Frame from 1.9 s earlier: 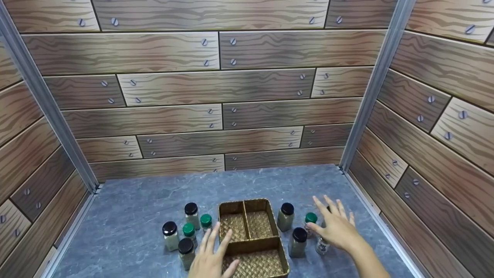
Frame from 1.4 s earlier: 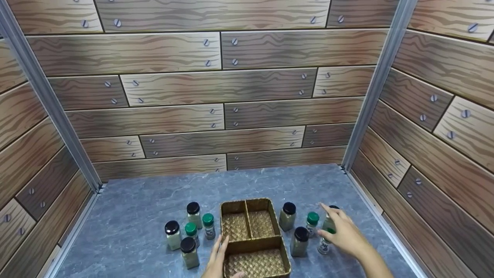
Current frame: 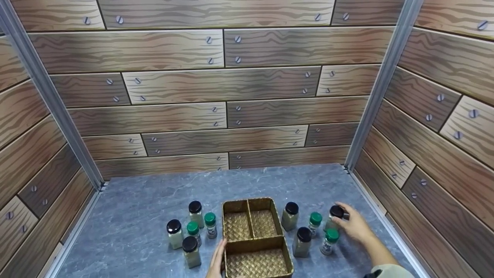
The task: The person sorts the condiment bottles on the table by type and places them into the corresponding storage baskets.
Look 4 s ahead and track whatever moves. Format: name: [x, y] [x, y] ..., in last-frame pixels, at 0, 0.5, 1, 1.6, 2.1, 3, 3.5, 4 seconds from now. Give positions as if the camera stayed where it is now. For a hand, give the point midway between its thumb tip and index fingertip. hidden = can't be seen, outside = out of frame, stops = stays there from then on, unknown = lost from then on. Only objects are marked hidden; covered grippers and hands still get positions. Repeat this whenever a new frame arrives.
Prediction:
black-capped jar of pale green spice: [334, 218] [334, 218] [335, 218] [337, 214] [334, 207] [309, 202] [286, 206] [261, 210]
right hand: [338, 212] [338, 212] [338, 213] [341, 206] [336, 198] [311, 197] [290, 201] [265, 205]

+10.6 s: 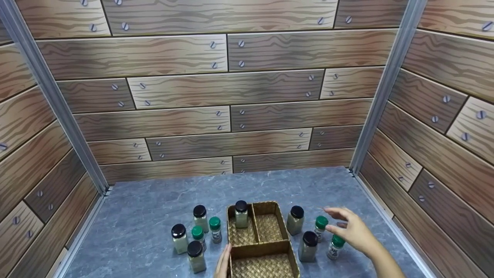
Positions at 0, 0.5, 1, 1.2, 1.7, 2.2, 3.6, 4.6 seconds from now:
small green-capped shaker bottle: [335, 247] [335, 247] [336, 246] [335, 246] [336, 245] [337, 243] [316, 221] [277, 245]
right hand: [329, 219] [335, 231] [334, 238] [336, 238] [337, 240] [338, 235] [316, 216] [279, 240]

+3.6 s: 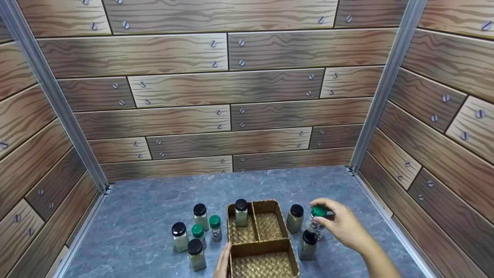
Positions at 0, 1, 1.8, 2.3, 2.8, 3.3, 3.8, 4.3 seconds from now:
small green-capped shaker bottle: [316, 219] [277, 243] [273, 250] stops
right hand: [316, 215] [279, 238] [274, 246] [274, 246] [274, 245] [280, 241] [294, 232] [306, 232]

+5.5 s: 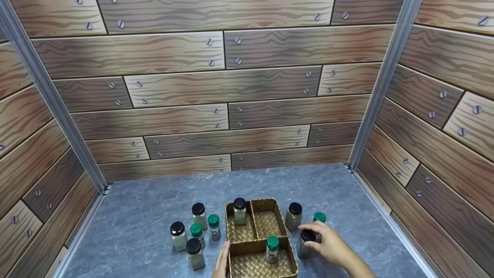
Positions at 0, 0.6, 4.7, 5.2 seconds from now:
black-capped jar of dark spice: [306, 243] [306, 242] [264, 207] [264, 208]
right hand: [306, 236] [307, 236] [267, 201] [267, 201]

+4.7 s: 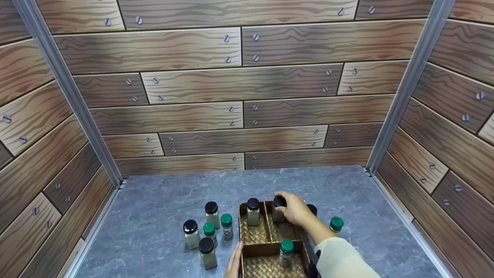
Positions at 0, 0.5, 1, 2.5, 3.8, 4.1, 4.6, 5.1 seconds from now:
small green-capped shaker bottle: [336, 226] [336, 226] [336, 226] [336, 226] [335, 231] [335, 231] [336, 233] [334, 240]
right hand: [281, 203] [281, 203] [281, 201] [322, 210] [337, 225] [336, 225] [338, 227] [337, 232]

